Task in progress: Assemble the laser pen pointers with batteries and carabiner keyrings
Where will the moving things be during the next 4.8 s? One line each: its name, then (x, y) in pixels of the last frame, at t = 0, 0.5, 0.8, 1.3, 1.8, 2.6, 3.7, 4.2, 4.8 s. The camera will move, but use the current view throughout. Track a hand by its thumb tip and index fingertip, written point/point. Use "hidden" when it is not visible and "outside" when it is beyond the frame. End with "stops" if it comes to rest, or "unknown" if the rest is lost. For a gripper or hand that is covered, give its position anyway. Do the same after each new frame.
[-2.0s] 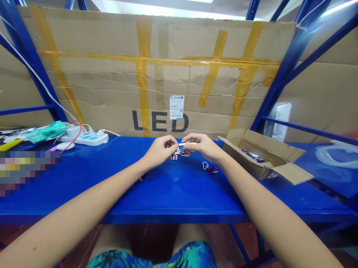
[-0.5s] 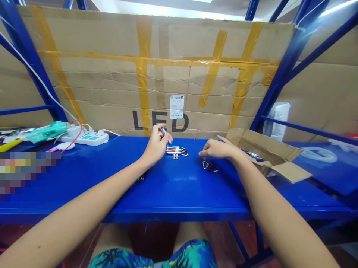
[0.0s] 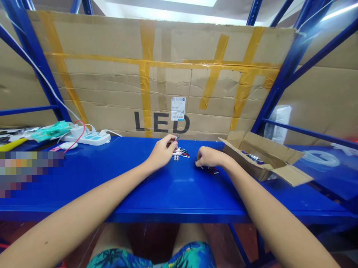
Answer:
silver laser pointer: (175, 139) (178, 148) (178, 147) (177, 145) (180, 149) (178, 147) (179, 150) (180, 149) (183, 148)
silver end cap with carabiner: (201, 165) (186, 153) (184, 148) (187, 148) (186, 149) (186, 147) (184, 157) (191, 159) (195, 157)
left hand: (177, 142)/(178, 142) (183, 151)/(184, 152) (181, 147)/(181, 150) (179, 149)/(179, 145) (182, 152)/(183, 152) (179, 148)/(180, 148) (183, 153)/(182, 150) (185, 152)/(184, 148) (158, 123)/(177, 132)
right hand: (199, 164)/(201, 165) (186, 152)/(187, 153) (185, 146)/(190, 149) (188, 148)/(189, 151) (188, 150)/(188, 152) (188, 147)/(188, 150) (182, 151)/(184, 153) (183, 152)/(184, 156) (184, 150)/(186, 151)

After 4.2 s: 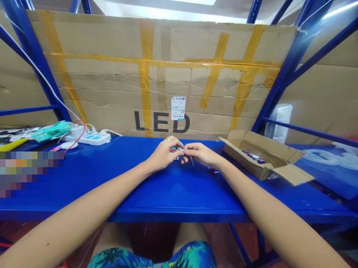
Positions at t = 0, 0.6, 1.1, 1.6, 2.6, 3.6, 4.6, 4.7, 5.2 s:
silver laser pointer: (180, 149) (182, 148) (184, 148) (185, 150) (186, 150) (186, 151) (182, 150) (182, 149) (177, 139)
silver end cap with carabiner: (191, 159) (195, 157) (196, 156) (196, 156) (196, 156) hidden hidden hidden (185, 143)
left hand: (185, 152)/(184, 148) (159, 123)/(177, 132) (160, 123)/(179, 133) (161, 124)/(179, 135) (161, 123)/(180, 135) (162, 124)/(180, 136) (180, 142)/(180, 142) (180, 146)/(180, 145) (173, 139)/(174, 139)
right hand: (183, 152)/(184, 156) (184, 149)/(186, 151) (184, 149)/(184, 151) (185, 149)/(185, 150) (184, 149)/(187, 150) (186, 149)/(189, 151) (184, 148)/(184, 151) (182, 147)/(183, 150) (184, 140)/(182, 138)

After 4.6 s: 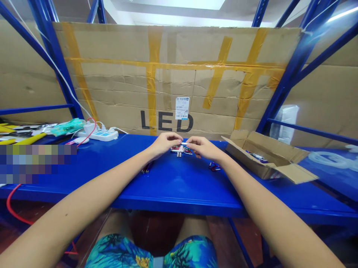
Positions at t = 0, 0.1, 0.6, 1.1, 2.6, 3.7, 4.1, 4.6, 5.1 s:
silver laser pointer: (184, 144) (184, 143) (180, 136) (179, 141) (179, 144) stops
blue laser pointer: (149, 167) (149, 167) (149, 167) (149, 167) (149, 167) (158, 167) (165, 161) (196, 141) (190, 146)
silver pointer tip: hidden hidden (147, 174) (147, 174) (147, 174) (157, 174) (164, 170) (174, 165) (174, 165)
left hand: (183, 139)/(183, 139) (183, 143)/(182, 141) (176, 137)/(177, 137) (175, 140)/(176, 140) (173, 141)/(174, 142) (157, 159)/(157, 156) (162, 162)/(161, 157) (176, 159)/(175, 157) (178, 155)/(178, 157)
right hand: (186, 145)/(187, 147) (185, 144)/(186, 147) (188, 139)/(185, 137) (187, 143)/(185, 144) (186, 142)/(185, 145) (158, 164)/(162, 168) (160, 169)/(164, 161) (197, 146)/(194, 144) (192, 150)/(188, 148)

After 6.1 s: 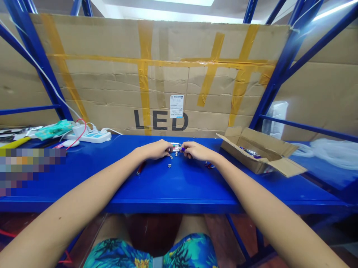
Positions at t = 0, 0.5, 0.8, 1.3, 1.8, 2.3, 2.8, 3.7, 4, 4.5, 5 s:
button cell battery: (169, 151) (174, 144) (181, 145) hidden hidden hidden hidden hidden hidden hidden hidden
button cell battery: (172, 155) (172, 155) (172, 155) (172, 155) (171, 154) (173, 148) (182, 146) hidden hidden hidden hidden
button cell battery: (171, 157) (171, 157) (171, 157) (171, 157) (171, 157) (171, 157) (171, 157) (171, 157) (179, 145) (182, 148) hidden
left hand: (168, 154)/(170, 156) (173, 148)/(174, 148) (182, 145)/(183, 146) (181, 145)/(183, 144) (168, 155)/(173, 156) (172, 151)/(173, 152) (180, 145)/(183, 146) (170, 157)/(169, 159) (177, 145)/(179, 146) (181, 148)/(182, 149) (170, 168)/(168, 168)
right hand: (187, 153)/(183, 153) (181, 152)/(182, 151) (180, 148)/(181, 149) (182, 146)/(182, 146) (184, 151)/(181, 150) (184, 153)/(181, 153) (182, 151)/(180, 152) (183, 155)/(180, 155) (182, 152)/(180, 153) (182, 152)/(180, 153) (182, 149)/(183, 146)

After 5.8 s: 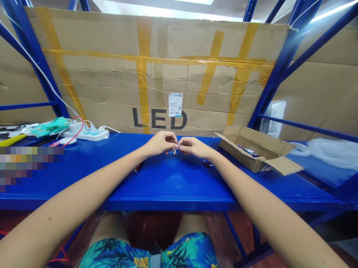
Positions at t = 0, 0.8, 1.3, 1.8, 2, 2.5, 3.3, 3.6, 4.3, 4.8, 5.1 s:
blue laser pointer: (181, 147) (181, 146) (182, 146) (184, 147) (181, 145) (179, 146) (183, 137) (178, 134) (175, 131) (177, 139) (175, 140)
blue end cap with carabiner: (207, 162) (207, 162) (207, 162) (207, 162) (207, 162) (207, 162) (207, 162) (206, 160) (187, 152) (183, 144) (181, 144)
left hand: (179, 147)/(177, 145) (178, 147)/(177, 147) (177, 147)/(177, 148) (177, 146)/(177, 147) (177, 146)/(177, 147) (178, 146)/(178, 148) (176, 138)/(175, 138) (173, 132)/(172, 132) (169, 127)/(168, 127) (180, 137)/(181, 137) (179, 142)/(179, 143)
right hand: (178, 149)/(180, 148) (179, 149)/(180, 148) (178, 149)/(182, 145) (177, 149)/(179, 145) (178, 147)/(181, 145) (180, 145)/(182, 150) (192, 137)/(197, 144) (199, 155)/(207, 158) (185, 150)/(188, 153) (183, 145)/(185, 143) (182, 146)/(184, 144)

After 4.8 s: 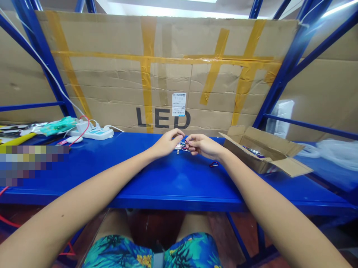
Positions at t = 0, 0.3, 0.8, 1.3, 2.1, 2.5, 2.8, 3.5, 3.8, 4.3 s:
blue end cap with carabiner: (187, 144) (185, 143) (186, 141) (186, 138) (190, 138) (189, 139) (190, 137) hidden hidden hidden
left hand: (183, 136)/(184, 137) (182, 141)/(183, 142) (184, 142)/(182, 145) (184, 139)/(182, 142) (183, 140)/(184, 137) (182, 143)/(185, 143) (180, 139)/(179, 136) (183, 134)/(183, 132) (161, 116)/(178, 127) (160, 116)/(179, 127)
right hand: (186, 144)/(189, 142) (185, 145)/(188, 143) (185, 140)/(190, 140) (186, 136)/(189, 139) (190, 138)/(193, 141) (189, 140)/(190, 142) (191, 135)/(191, 139) (186, 142)/(188, 146) (189, 138)/(190, 142) (189, 137)/(190, 143)

